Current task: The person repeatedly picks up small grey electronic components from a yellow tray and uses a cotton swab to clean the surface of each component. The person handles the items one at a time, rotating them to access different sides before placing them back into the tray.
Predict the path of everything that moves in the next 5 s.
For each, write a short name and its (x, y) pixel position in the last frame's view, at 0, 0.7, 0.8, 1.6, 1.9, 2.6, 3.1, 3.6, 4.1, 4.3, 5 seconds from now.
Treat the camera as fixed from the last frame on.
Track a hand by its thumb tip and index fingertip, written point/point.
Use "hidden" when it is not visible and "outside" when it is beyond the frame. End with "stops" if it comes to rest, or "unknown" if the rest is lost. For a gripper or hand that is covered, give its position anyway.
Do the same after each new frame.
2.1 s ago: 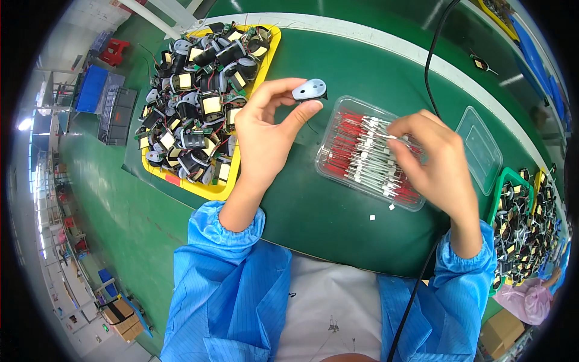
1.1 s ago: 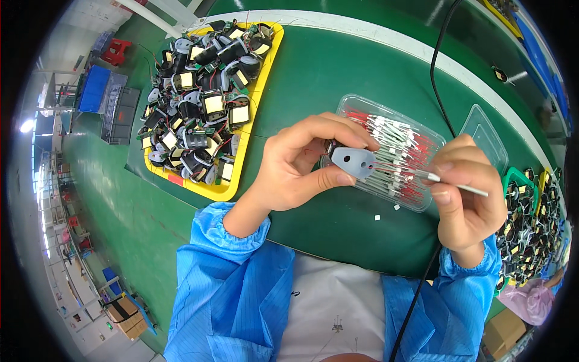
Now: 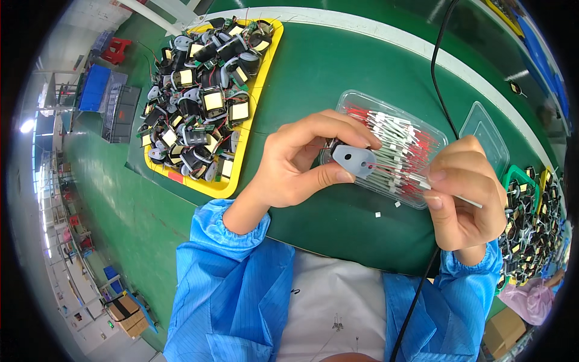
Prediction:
thin white stick with red wires: (422, 191) (404, 192) (402, 192) (396, 185) (423, 194) (400, 186) (409, 192) (408, 192) (422, 193) (419, 195) (408, 194)

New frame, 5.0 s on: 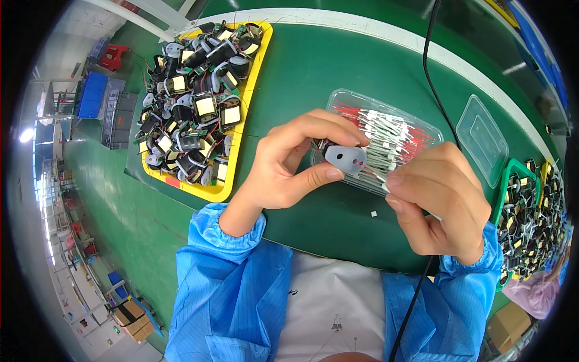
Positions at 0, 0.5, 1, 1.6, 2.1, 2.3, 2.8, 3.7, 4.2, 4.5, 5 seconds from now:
grey-capped black electronic component: (344, 158) (341, 155) (341, 172) (343, 175) (344, 159) (346, 162) (345, 165) (353, 145) (482, 58) (459, 37) (458, 39)
grey-capped black electronic component: (205, 106) (205, 106) (205, 106) (205, 106) (205, 106) (205, 106) (205, 106) (205, 106) (205, 106) (206, 99) (195, 84)
thin white stick with red wires: (398, 195) (385, 160) (380, 176) (391, 180) (391, 158) (391, 158) (393, 163) (400, 142) (505, 68) (501, 64) (482, 50)
left hand: (346, 180)/(349, 141) (354, 182)/(346, 139) (355, 208)/(346, 156) (362, 206)/(344, 155) (359, 183)/(344, 146) (362, 184)/(345, 147) (362, 186)/(341, 151) (354, 164)/(349, 124) (226, 88)/(201, 88) (227, 104)/(221, 92) (213, 86)/(197, 84)
right hand: (393, 187)/(399, 180) (378, 167)/(384, 151) (373, 182)/(377, 167) (371, 181)/(376, 169) (372, 168)/(379, 152) (373, 166)/(380, 155) (370, 166)/(374, 160) (360, 167)/(370, 133) (490, 57)/(486, 63) (463, 34)/(464, 44) (467, 80)/(463, 79)

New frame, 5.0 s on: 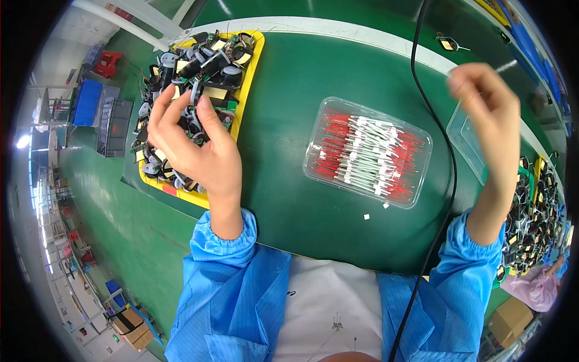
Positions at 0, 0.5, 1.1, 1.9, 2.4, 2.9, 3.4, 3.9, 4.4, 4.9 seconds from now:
grey-capped black electronic component: (193, 93) (300, 129) (290, 126) (290, 129) (313, 164) (320, 177) (321, 178) (320, 176) (320, 175) (322, 182)
thin white stick with red wires: hidden hidden hidden (386, 142) (426, 162) (412, 180) (406, 188) (397, 194) (387, 204) (396, 191)
left hand: (210, 95)/(194, 92) (313, 129)/(300, 98) (303, 127)/(300, 109) (305, 135)/(313, 111) (335, 193)/(323, 142) (339, 207)/(330, 157) (339, 208)/(328, 158) (338, 206)/(327, 156) (338, 201)/(327, 157) (337, 205)/(329, 163)
right hand: (456, 84)/(453, 82) (383, 155)/(385, 149) (381, 151)/(385, 150) (381, 148)/(384, 135) (402, 187)/(409, 154) (395, 193)/(410, 171) (387, 198)/(404, 180) (384, 200)/(398, 186) (379, 204)/(393, 199) (382, 201)/(394, 187)

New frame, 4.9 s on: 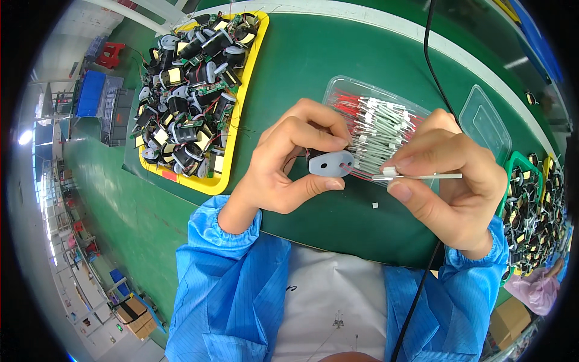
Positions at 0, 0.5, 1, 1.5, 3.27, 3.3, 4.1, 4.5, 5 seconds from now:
grey-capped black electronic component: (330, 164) (330, 155) (333, 152) (343, 158) (344, 148) (343, 147) (349, 158) (352, 152) (344, 140)
thin white stick with red wires: (412, 176) (400, 195) (397, 186) (388, 168) (393, 145) (392, 143) (393, 159) (393, 142) (385, 126)
left hand: (346, 191)/(337, 144) (346, 187)/(336, 136) (346, 181)/(338, 133) (354, 188)/(348, 138) (363, 175)/(349, 138) (362, 172)/(349, 136) (364, 177)/(347, 139) (364, 174)/(353, 142) (355, 161)/(340, 119)
right hand: (396, 188)/(410, 171) (394, 191)/(408, 185) (389, 186)/(404, 175) (374, 172)/(382, 155) (376, 156)/(380, 140) (376, 154)/(380, 138) (375, 160)/(382, 153) (378, 157)/(381, 143) (369, 149)/(371, 127)

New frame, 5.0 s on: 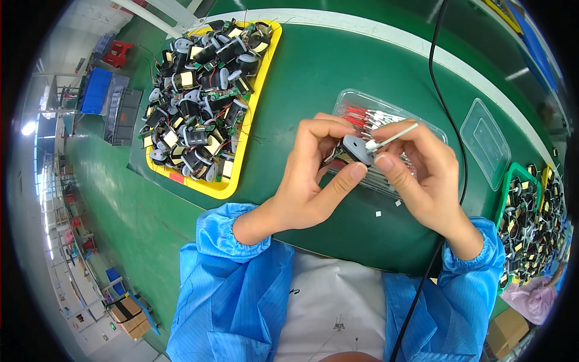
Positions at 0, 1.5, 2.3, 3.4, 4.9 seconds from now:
grey-capped black electronic component: (353, 150) (354, 148) (481, 62) (488, 67) (488, 67)
grey-capped black electronic component: (242, 85) (242, 85) hidden (328, 107) (344, 146)
thin white stick with red wires: (391, 138) (391, 130) hidden (501, 78) hidden
left hand: (362, 170)/(349, 130) (359, 162)/(355, 125) (252, 79)/(222, 81) (339, 135)/(320, 82) (353, 173)/(348, 125)
right hand: (376, 159)/(378, 138) (377, 166)/(384, 156) (490, 63)/(495, 71) (390, 147)/(394, 142) (419, 174)/(440, 144)

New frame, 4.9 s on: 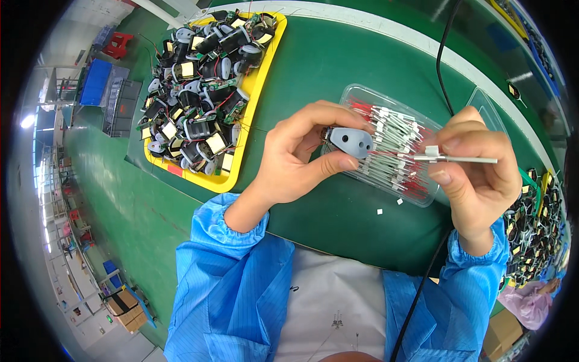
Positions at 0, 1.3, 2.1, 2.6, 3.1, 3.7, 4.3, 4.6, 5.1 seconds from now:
grey-capped black electronic component: (350, 142) (352, 150) (352, 152) (349, 150) hidden hidden (350, 150) (352, 151) (323, 172)
thin white stick with red wires: (448, 158) (428, 179) (424, 184) (422, 186) (419, 193) (413, 196) (418, 189) (426, 183) (416, 159)
left hand: (358, 170)/(355, 121) (359, 179)/(356, 131) (359, 183)/(356, 135) (358, 181)/(351, 132) unknown
right hand: (428, 174)/(450, 146) (407, 184)/(433, 169) (405, 186)/(433, 173) (403, 189)/(432, 175) (398, 194)/(427, 183) (394, 193)/(423, 187) (399, 190)/(426, 179) (409, 185)/(434, 170) (416, 168)/(416, 147)

